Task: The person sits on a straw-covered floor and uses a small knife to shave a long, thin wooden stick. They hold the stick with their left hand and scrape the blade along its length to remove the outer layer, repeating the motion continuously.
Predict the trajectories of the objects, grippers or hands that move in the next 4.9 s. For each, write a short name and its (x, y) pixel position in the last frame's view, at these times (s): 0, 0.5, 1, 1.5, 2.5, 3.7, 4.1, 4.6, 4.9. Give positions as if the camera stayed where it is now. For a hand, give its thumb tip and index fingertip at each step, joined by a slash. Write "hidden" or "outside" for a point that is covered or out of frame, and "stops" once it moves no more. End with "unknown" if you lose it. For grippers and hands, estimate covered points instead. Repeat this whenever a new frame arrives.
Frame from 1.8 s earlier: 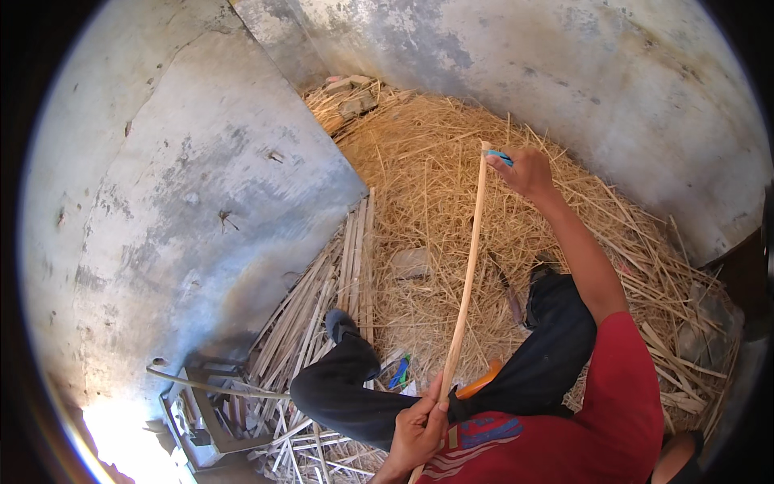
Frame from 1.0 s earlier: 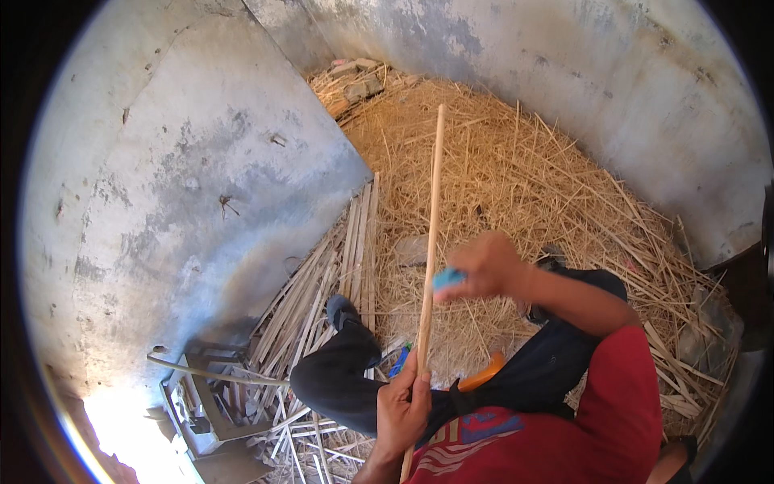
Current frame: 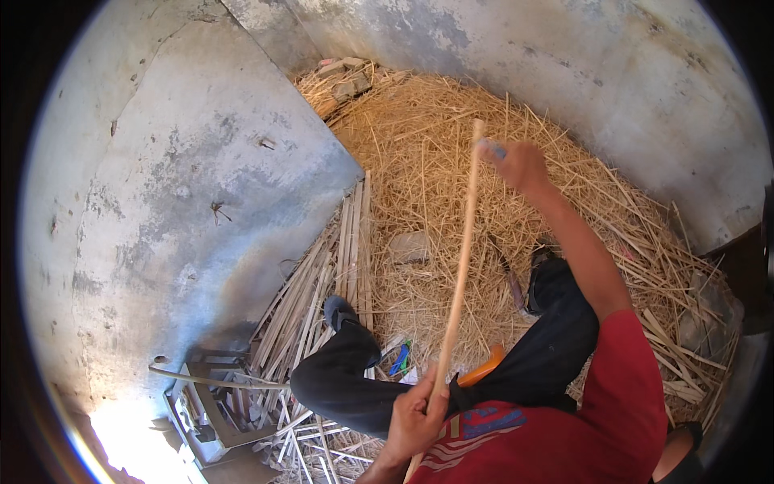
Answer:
long thin wooden stick: (458, 300) (432, 291) (424, 293) (419, 291) (441, 312) (432, 295) (422, 297) (425, 298) (428, 299)
small blue utility knife: (499, 151) (455, 269) (455, 235) (443, 262) (563, 141) (462, 211) (448, 248) (450, 250) (461, 208)
left hand: (445, 387)/(437, 359) (430, 379)/(424, 354) (425, 378)/(413, 351) (425, 378)/(412, 353) (424, 413)/(416, 390) (430, 379)/(417, 351) (422, 376)/(410, 348) (424, 383)/(415, 357) (424, 384)/(416, 357)
right hand: (479, 155)/(500, 168) (440, 279)/(461, 255) (435, 267)/(465, 249) (431, 278)/(460, 258) (523, 124)/(540, 152) (436, 240)/(468, 231) (430, 274)/(460, 257) (436, 253)/(459, 240) (437, 239)/(468, 230)

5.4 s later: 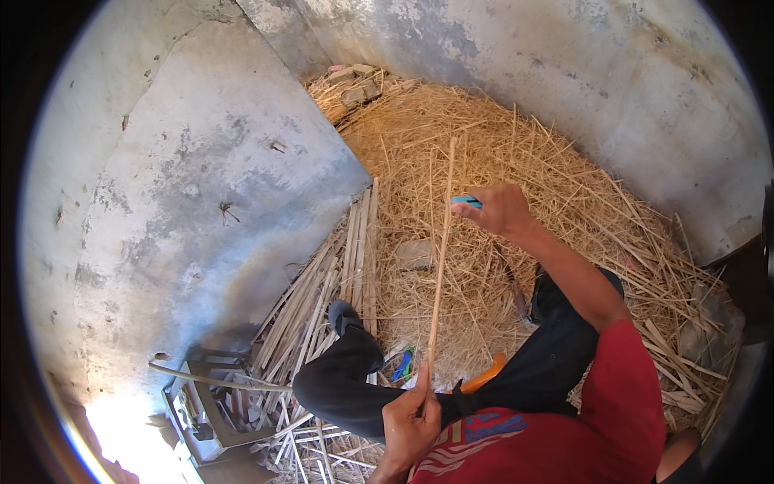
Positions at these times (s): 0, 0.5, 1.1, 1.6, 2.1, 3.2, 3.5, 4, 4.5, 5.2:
long thin wooden stick: (437, 309) (457, 315) (428, 299) (435, 298) (432, 301) (464, 308) (465, 306) (442, 319) (462, 305) (440, 309)
small blue utility knife: (473, 202) (503, 165) (456, 281) (466, 234) (459, 248) (505, 176) (505, 183) (580, 146) (499, 177) (548, 163)
left hand: (428, 393)/(419, 365) (440, 415)/(433, 386) (422, 373)/(419, 351) (432, 380)/(426, 359) (435, 385)/(422, 361) (447, 412)/(443, 385) (450, 408)/(455, 398) (433, 427)/(429, 401) (446, 419)/(441, 387) (431, 426)/(431, 393)
right hand: (449, 226)/(477, 222) (489, 170)/(512, 173) (445, 292)/(467, 270) (448, 258)/(475, 244) (441, 272)/(474, 259) (489, 185)/(517, 182) (491, 193)/(517, 186) (543, 157)/(560, 166) (489, 183)/(510, 186) (532, 149)/(552, 177)

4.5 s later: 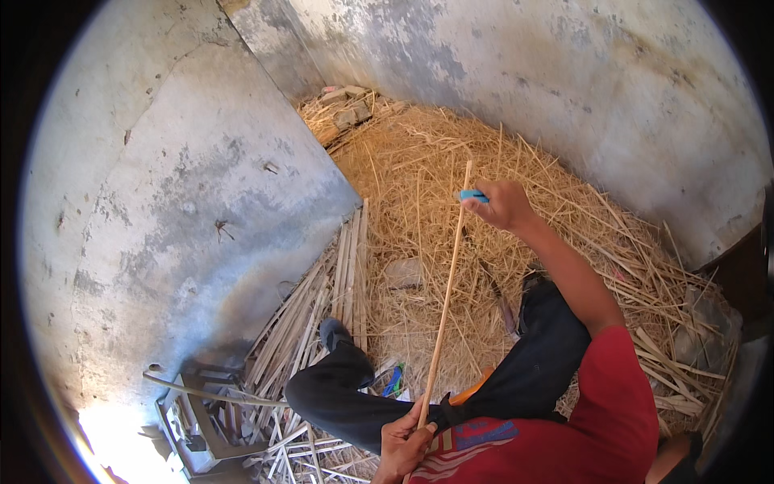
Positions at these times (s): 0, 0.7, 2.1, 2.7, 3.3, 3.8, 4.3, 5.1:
long thin wooden stick: (444, 318) (423, 322) (405, 316) (408, 318) (413, 321) (423, 328) (450, 331) (239, 207)
small blue utility knife: (479, 196) (528, 180) (430, 290) (433, 284) (436, 284) (454, 231) (499, 171) (450, 258)
left hand: (431, 428)/(426, 397) (415, 434)/(415, 402) (411, 386)/(401, 363) (414, 391)/(405, 368) (416, 396)/(403, 374) (421, 407)/(413, 383) (436, 420)/(431, 397) (282, 203)/(285, 197)
right hand: (468, 202)/(490, 204) (512, 167)/(533, 193) (416, 309)/(444, 288) (420, 285)/(442, 269) (423, 288)/(448, 274) (435, 247)/(460, 246) (489, 165)/(508, 184) (429, 274)/(452, 266)

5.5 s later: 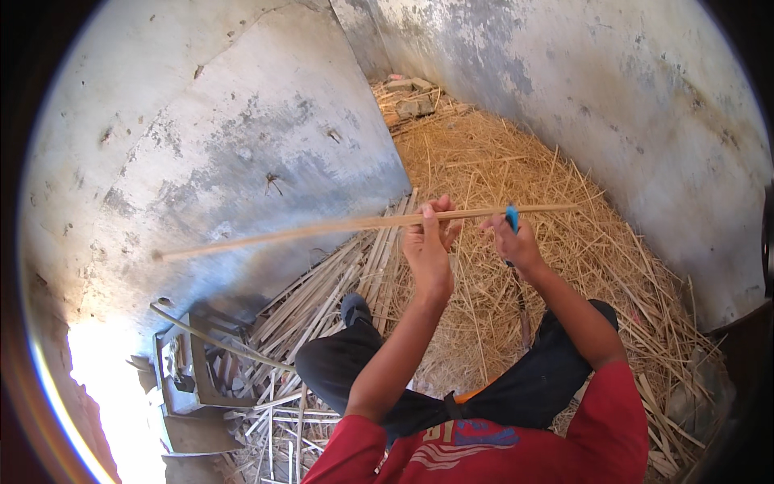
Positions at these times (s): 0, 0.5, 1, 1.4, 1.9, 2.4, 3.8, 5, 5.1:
long thin wooden stick: (387, 221) (491, 271) (507, 262) (452, 246) (462, 245) (459, 265) (467, 256) (448, 259) (450, 259)
small blue utility knife: (513, 223) (546, 210) (560, 199) (486, 261) (478, 269) (483, 255) (492, 237) (470, 273) (471, 275)
left hand: (427, 208)/(432, 200) (521, 357)/(521, 331) (450, 350)/(459, 358) (437, 326)/(441, 347) (440, 333)/(439, 355) (442, 344)/(437, 360) (442, 360)/(437, 375) (437, 343)/(437, 362) (438, 344)/(437, 362)
right hand: (496, 216)/(489, 229) (536, 186)/(531, 198) (554, 175)/(546, 185) (470, 267)/(495, 266) (458, 283)/(491, 275) (466, 275)/(495, 257) (475, 253)/(506, 245) (450, 297)/(483, 282) (451, 298)/(484, 282)

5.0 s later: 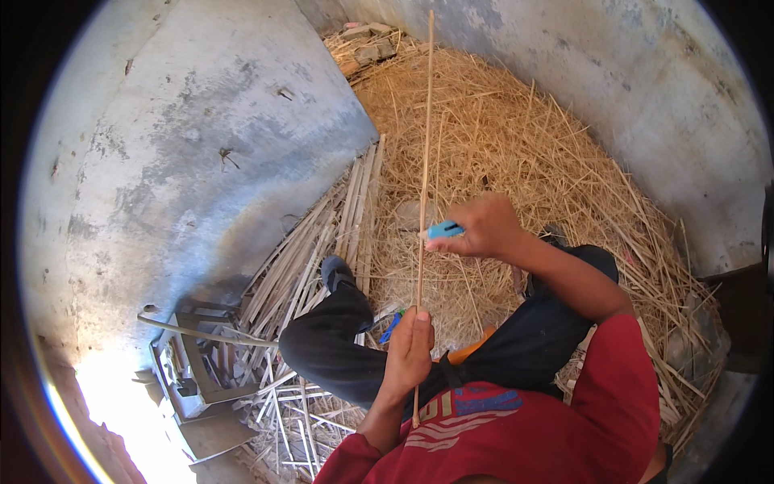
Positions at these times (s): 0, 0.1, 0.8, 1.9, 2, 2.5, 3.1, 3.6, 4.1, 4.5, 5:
long thin wooden stick: (423, 214) (425, 214) (433, 226) (449, 212) (448, 209) (499, 222) (461, 221) (390, 215) (422, 210) (427, 217) (421, 222)
small blue utility knife: (451, 229) (452, 230) (457, 208) (477, 179) (475, 172) (561, 65) (532, 92) (458, 202) (446, 246) (453, 209) (440, 261)
left hand: (423, 313)/(425, 333) (424, 314)/(426, 333) (430, 320)/(426, 333) (434, 340)/(430, 350) (433, 341)/(430, 350) (436, 385)/(430, 387) (410, 379)/(408, 381) (388, 303)/(399, 325) (421, 291)/(427, 313) (428, 302)/(427, 316) (424, 304)/(420, 314)
right hand: (431, 259)/(467, 236) (432, 260)/(469, 237) (439, 234)/(472, 206) (460, 197)/(494, 181) (459, 188)/(492, 171) (538, 60)/(564, 78) (518, 57)/(534, 91) (440, 206)/(465, 207) (430, 264)/(463, 237) (431, 245)/(465, 226) (427, 274)/(457, 250)

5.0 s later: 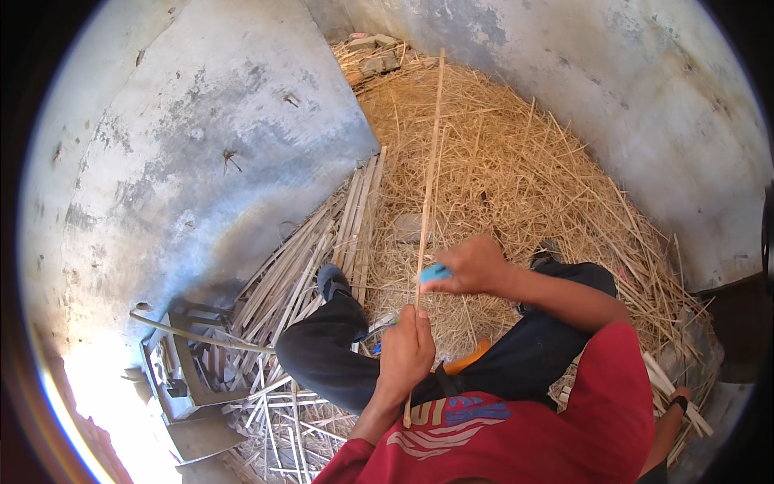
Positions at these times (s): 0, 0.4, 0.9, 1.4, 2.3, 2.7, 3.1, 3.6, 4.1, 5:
long thin wooden stick: (424, 232) (433, 240) (457, 246) (494, 263) (434, 230) (435, 232) (436, 230) (383, 247) (422, 209) (437, 213)
small blue utility knife: (441, 271) (457, 227) (495, 164) (578, 114) (459, 227) (458, 231) (460, 199) (546, 161) (457, 221) (525, 138)
left hand: (425, 312)/(420, 323) (430, 322)/(423, 331) (431, 355)/(424, 367) (427, 400)/(427, 413) (432, 309)/(436, 332) (439, 315)/(440, 335) (436, 308)/(438, 329) (388, 326)/(392, 345) (420, 313)/(423, 336) (427, 322)/(430, 343)
right hand: (429, 283)/(458, 261) (438, 244)/(469, 233) (477, 174)/(498, 178) (561, 99)/(575, 118) (438, 261)/(470, 240) (441, 254)/(475, 228) (444, 217)/(474, 202) (510, 139)/(518, 148) (440, 245)/(467, 224) (510, 128)/(523, 147)

